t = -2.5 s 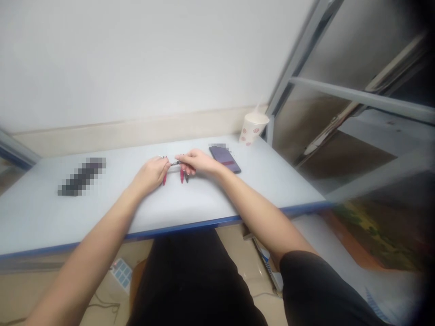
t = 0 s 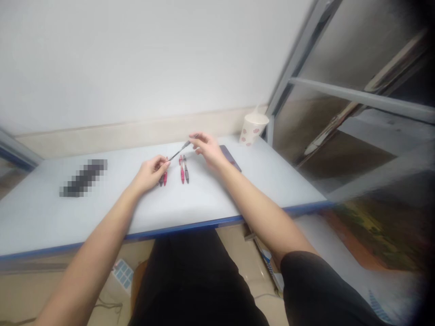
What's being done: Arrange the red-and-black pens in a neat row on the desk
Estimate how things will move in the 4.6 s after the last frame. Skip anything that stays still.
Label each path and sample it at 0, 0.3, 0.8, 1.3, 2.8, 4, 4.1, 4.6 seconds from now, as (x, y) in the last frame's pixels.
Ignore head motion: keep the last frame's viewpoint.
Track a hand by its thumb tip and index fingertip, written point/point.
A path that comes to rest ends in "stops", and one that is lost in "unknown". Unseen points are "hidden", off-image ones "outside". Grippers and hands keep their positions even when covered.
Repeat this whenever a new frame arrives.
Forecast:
black pen: (176, 154) (176, 154) (173, 160) (173, 161) (174, 163) (180, 177) (181, 173) (181, 163)
left hand: (170, 163)/(168, 167) (170, 163)/(168, 167) (171, 163)/(171, 169) (171, 166)/(169, 167) (169, 164)/(171, 169) (171, 157)/(167, 157) (167, 156)/(165, 157) (172, 169)/(163, 172)
right hand: (190, 141)/(190, 138) (188, 142)/(188, 138) (181, 154)/(180, 151) (177, 153)/(184, 161) (179, 161)/(185, 166) (173, 169)/(168, 159) (176, 167)/(170, 156) (177, 152)/(177, 144)

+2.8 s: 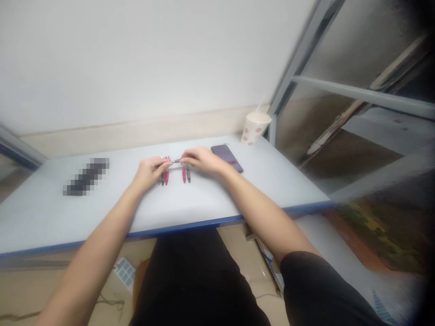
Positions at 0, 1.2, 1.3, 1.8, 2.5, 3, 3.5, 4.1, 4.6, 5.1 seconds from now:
black pen: (175, 162) (181, 177) (182, 172) (181, 162) (181, 163) (179, 162) (178, 164) stops
red pen: (167, 174) (167, 174) (167, 174) (168, 170) (166, 169) (165, 167) (162, 161) (164, 164) stops
left hand: (170, 164)/(172, 168) (172, 156)/(168, 157) (168, 155)/(167, 157) (174, 169)/(165, 171) (166, 167)/(164, 173) (165, 165)/(163, 172) (165, 160)/(166, 163) (167, 164)/(158, 145) (165, 166)/(161, 147) (167, 166)/(162, 147)
right hand: (181, 160)/(186, 165) (174, 168)/(170, 158) (177, 166)/(172, 155) (178, 152)/(178, 143) (177, 150)/(179, 144) (176, 149)/(179, 144) (174, 150)/(177, 146) (175, 149)/(178, 146) (174, 150)/(176, 147) (173, 152)/(175, 151)

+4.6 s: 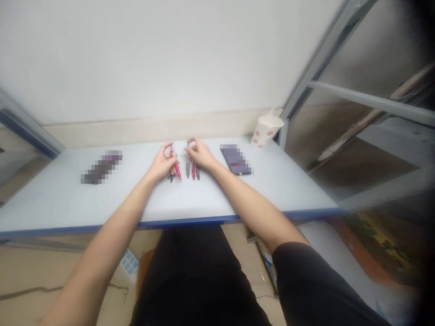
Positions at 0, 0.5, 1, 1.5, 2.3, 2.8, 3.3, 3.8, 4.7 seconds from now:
red pen: (175, 162) (176, 163) (177, 163) (176, 154) (186, 156) (187, 156) (188, 152) (190, 151) (191, 146)
left hand: (177, 162)/(173, 144) (178, 162)/(174, 144) (178, 162)/(174, 144) (177, 150)/(167, 145) (178, 153)/(176, 162) (178, 153)/(174, 163) (180, 155)/(179, 164) (182, 158)/(172, 172) (181, 151)/(178, 165)
right hand: (185, 148)/(188, 144) (185, 150)/(186, 148) (185, 156)/(187, 155) (180, 154)/(193, 163) (189, 157)/(192, 161) (190, 158)/(193, 156) (197, 149)/(198, 143) (201, 138)/(198, 132) (201, 136)/(200, 131)

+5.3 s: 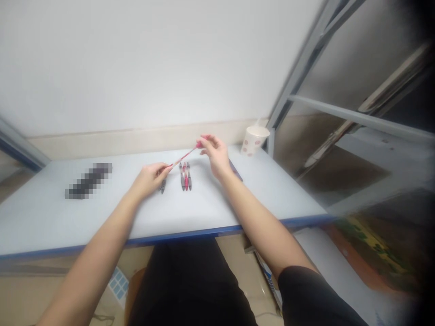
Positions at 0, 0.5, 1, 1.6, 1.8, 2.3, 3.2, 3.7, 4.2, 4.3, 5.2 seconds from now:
right hand: (200, 139)/(201, 138) (201, 138)/(203, 137) (201, 138)/(203, 138) (201, 139)/(203, 139) (202, 138)/(203, 139) (200, 139)/(202, 140) (200, 139)/(203, 142) (201, 140)/(204, 143) (200, 141)/(203, 145) stops

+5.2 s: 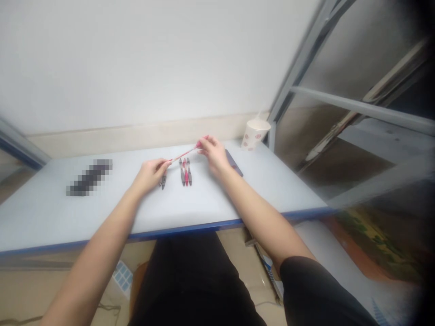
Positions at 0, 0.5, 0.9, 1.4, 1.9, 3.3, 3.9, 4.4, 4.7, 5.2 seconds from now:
red pen: (183, 155) (179, 158) (176, 159) (174, 159) (171, 159) (177, 167) (187, 172) (187, 166) stops
left hand: (170, 163)/(171, 168) (171, 163)/(171, 170) (169, 159)/(170, 164) (166, 157)/(164, 158) (164, 157)/(162, 158) (169, 166)/(168, 165) (172, 166)/(169, 164) (172, 173)/(167, 173) (171, 174)/(166, 176) (167, 171)/(165, 176)
right hand: (200, 138)/(202, 141) (190, 145)/(193, 147) (184, 153)/(185, 154) (179, 159)/(184, 166) (181, 158)/(184, 164) (177, 163)/(181, 173) (178, 165)/(175, 158) (183, 158)/(184, 152) (181, 158)/(184, 152) (182, 155)/(185, 149)

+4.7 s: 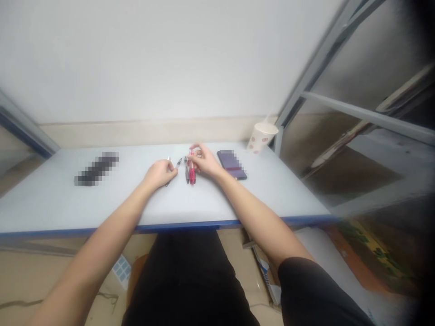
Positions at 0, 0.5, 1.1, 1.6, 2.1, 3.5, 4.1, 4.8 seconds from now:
red pen: (192, 165) (192, 164) (183, 159) (184, 163) (182, 165) (181, 169) (182, 177) (182, 177)
black pen: (175, 169) (171, 171) (166, 162) (168, 161) (170, 165) (169, 165) (169, 165) (168, 153)
left hand: (176, 171)/(171, 173) (173, 168)/(170, 172) (168, 159)/(166, 164) (172, 161)/(161, 145) (172, 165)/(166, 146) (171, 161)/(168, 147) (168, 154)/(164, 147) (156, 139)/(161, 142)
right hand: (187, 156)/(191, 150) (188, 153)/(191, 147) (180, 150)/(182, 146) (179, 152)/(181, 146) (177, 154)/(179, 148) (176, 156)/(176, 152) (176, 157)/(179, 159) (175, 147)/(185, 162)

